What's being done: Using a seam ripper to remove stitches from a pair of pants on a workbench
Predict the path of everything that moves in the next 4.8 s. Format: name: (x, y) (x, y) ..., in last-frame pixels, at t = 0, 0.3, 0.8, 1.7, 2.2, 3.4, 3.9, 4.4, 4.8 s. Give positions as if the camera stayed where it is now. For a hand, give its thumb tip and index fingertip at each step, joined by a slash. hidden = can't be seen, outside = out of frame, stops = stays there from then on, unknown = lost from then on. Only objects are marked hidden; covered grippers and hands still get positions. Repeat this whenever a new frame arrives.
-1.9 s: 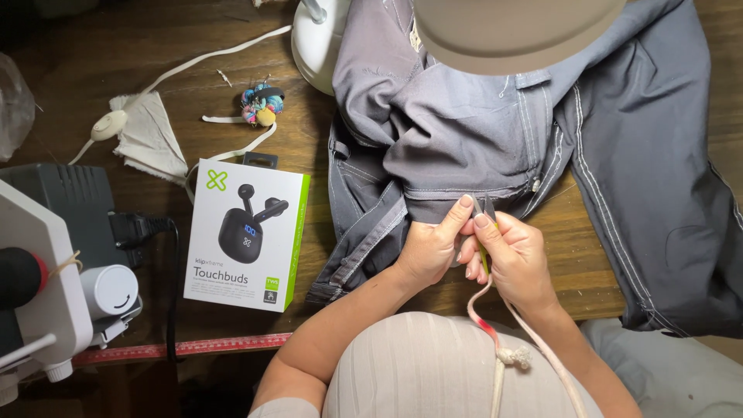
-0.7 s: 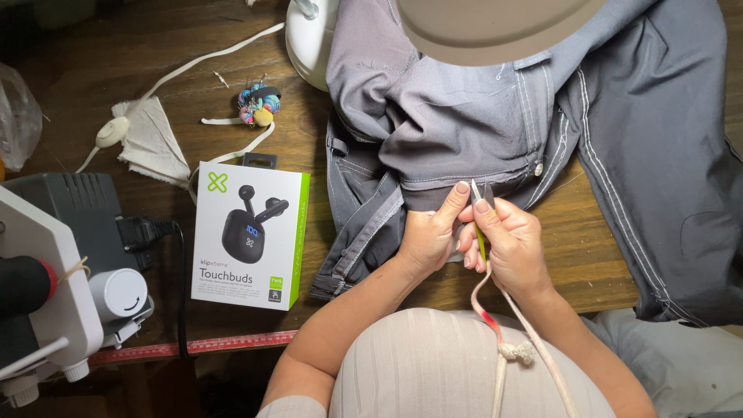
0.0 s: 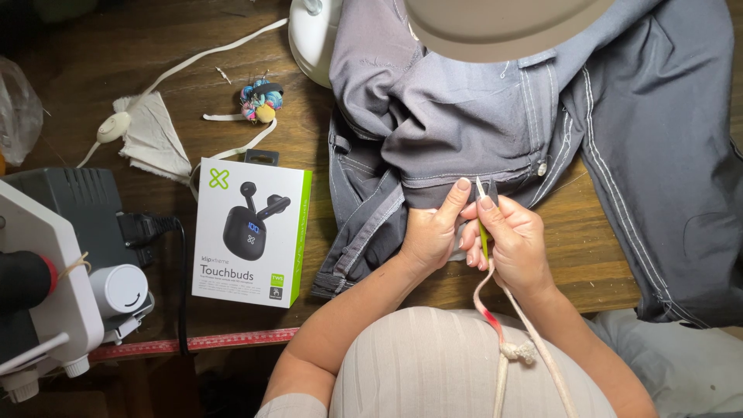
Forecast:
left hand: (473, 189)/(483, 215) (475, 183)/(476, 219) (478, 183)/(484, 222) (467, 187)/(474, 183) (466, 177)/(473, 170) (465, 180)/(471, 182) (465, 190)/(472, 196) (468, 185)/(471, 187) (452, 174)/(461, 165)

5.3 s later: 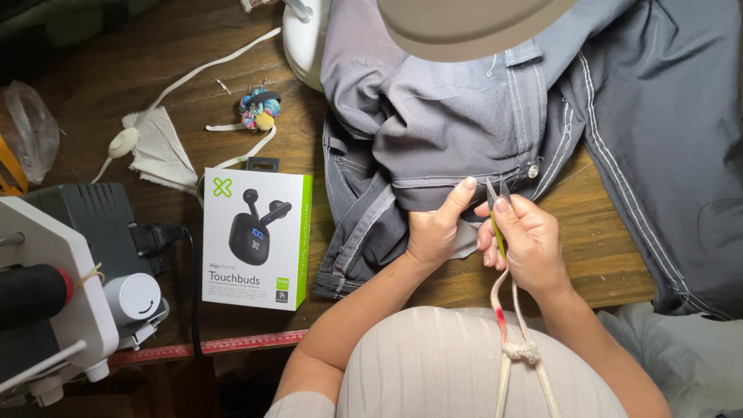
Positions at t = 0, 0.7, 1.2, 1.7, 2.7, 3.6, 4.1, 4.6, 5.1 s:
gray pants with white stitching: (518, 134) (522, 136) (516, 129) (521, 117) (506, 114) stops
yellow-green thread snips on a cord: (499, 211) (517, 218) (512, 200) (515, 189) (508, 166) (496, 168) (501, 176) stops
left hand: (467, 181)/(460, 156) (481, 183)/(472, 155) (475, 173)/(470, 151) (476, 162)/(471, 149) (461, 146)/(472, 144) (465, 165)/(474, 158) (467, 162)/(473, 160) stops
right hand: (501, 201)/(480, 211) (506, 206)/(500, 196) (493, 199)/(506, 181) (499, 192)/(506, 170) (488, 169)/(499, 139) (480, 171)/(490, 159) (483, 179)/(501, 165) (487, 182)/(496, 164) (486, 179)/(495, 163)

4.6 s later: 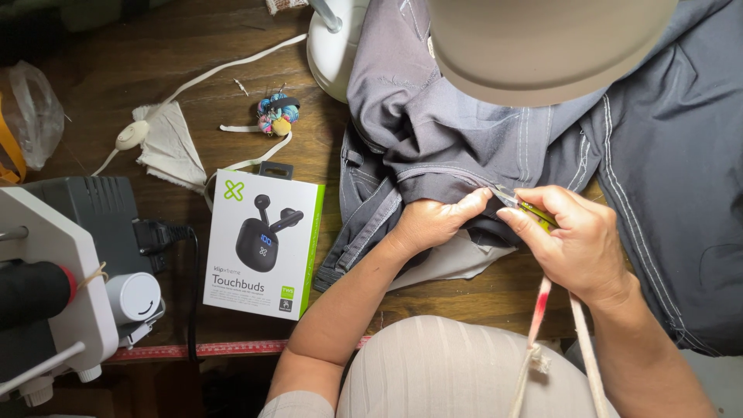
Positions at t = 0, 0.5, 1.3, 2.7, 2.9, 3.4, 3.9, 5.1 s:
left hand: (487, 193)/(491, 190) (487, 196)/(492, 192) (490, 197)/(496, 199) (488, 201)/(493, 203) (489, 202)/(497, 204) (488, 202)/(495, 205) (496, 206)/(494, 213) (489, 205)/(500, 206)
right hand: (506, 213)/(516, 195) (505, 209)/(515, 194) (504, 208)/(508, 201) (508, 219)/(514, 202) (506, 214)/(511, 200) (508, 215)/(508, 204) (519, 212)/(511, 218) (505, 217)/(512, 205)

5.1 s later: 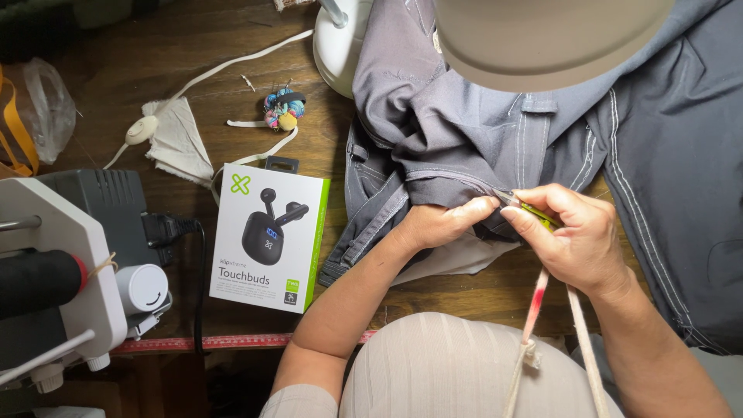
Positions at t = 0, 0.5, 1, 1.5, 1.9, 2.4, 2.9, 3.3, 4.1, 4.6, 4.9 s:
gray pants with white stitching: (535, 145) (535, 146) (536, 146) (535, 147) (536, 144) (536, 148) (535, 159) (536, 158) stops
yellow-green thread snips on a cord: (525, 208) (526, 208) (527, 211) (527, 212) (539, 216) (513, 226) (489, 234) stops
left hand: (494, 198)/(504, 199) (496, 201)/(500, 206) (496, 200)/(505, 202) (496, 201)/(506, 202) (482, 185)/(484, 188) (449, 185)/(447, 172) (469, 200)/(479, 194) (465, 199)/(478, 216) (475, 211)/(485, 222) (470, 204)/(483, 210) (466, 200)/(467, 177)
right hand: (509, 210)/(517, 198) (521, 208)/(512, 211) (513, 214)/(518, 201) (510, 215)/(518, 203) (536, 208)/(528, 231) (514, 219)/(507, 215) (488, 230)/(481, 228) stops

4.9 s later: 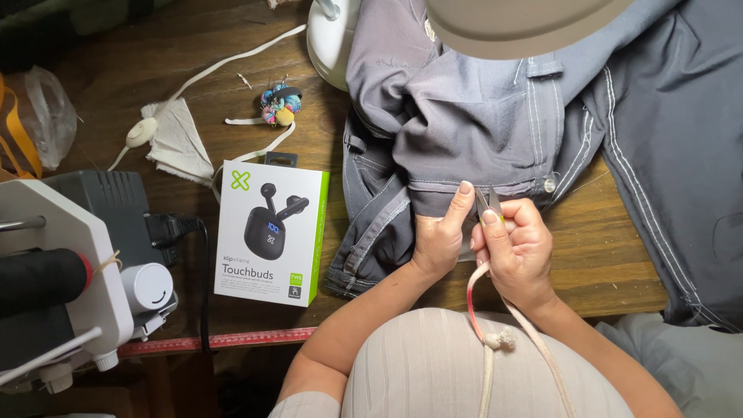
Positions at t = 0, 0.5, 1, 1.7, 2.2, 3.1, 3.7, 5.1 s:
yellow-green thread snips on a cord: (490, 216) (492, 218) (494, 221) (493, 221) (493, 224) (498, 222) (493, 219) (518, 228)
left hand: (463, 183)/(463, 160) (458, 182)/(457, 159) (455, 185)/(449, 158) (469, 193)/(467, 179) (473, 186)/(477, 180) (471, 189)/(476, 177) (472, 190)/(471, 173) (490, 201)/(490, 182)
right hand: (488, 212)/(483, 214) (491, 215)/(486, 217) (493, 219)/(487, 222) (495, 218)/(489, 220) (493, 220)/(487, 224) (500, 216)/(495, 221) (498, 216)/(492, 221) (498, 230)/(523, 215)

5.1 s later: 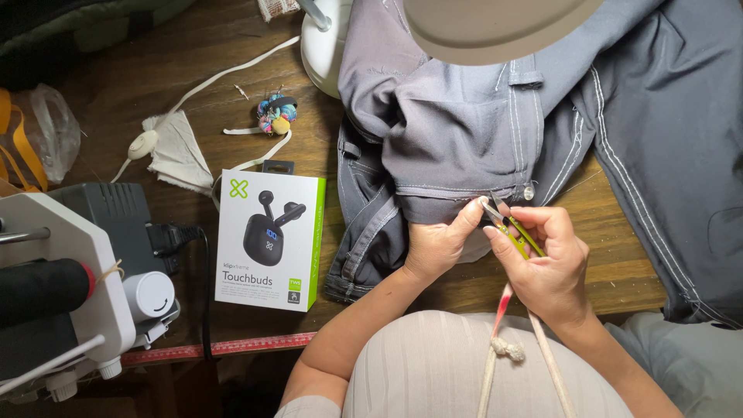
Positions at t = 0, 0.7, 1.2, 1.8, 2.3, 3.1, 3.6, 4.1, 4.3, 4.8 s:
gray pants with white stitching: (524, 140) (540, 146) (525, 167) (537, 166) (536, 161) (527, 163) (539, 155) (536, 156) stops
yellow-green thread snips on a cord: (511, 226) (609, 173) outside (600, 235) (577, 238) (559, 218) (573, 270) (567, 245) (573, 243) (572, 236)
left hand: (483, 200)/(482, 182) (489, 225)/(484, 189) (482, 170)/(481, 135) (548, 234)/(533, 211) (545, 230)/(537, 219) (524, 220)/(522, 231) (530, 213)/(502, 239) (523, 207)/(487, 243) stops
right hand: (491, 228)/(516, 213) (556, 185)/(593, 191) (680, 216)/(722, 213) (562, 224)/(568, 211) (532, 224)/(546, 213) (543, 199)/(551, 211) (560, 280)/(550, 238) (542, 246)/(556, 228) (549, 240)/(562, 226) (548, 230)/(564, 220)

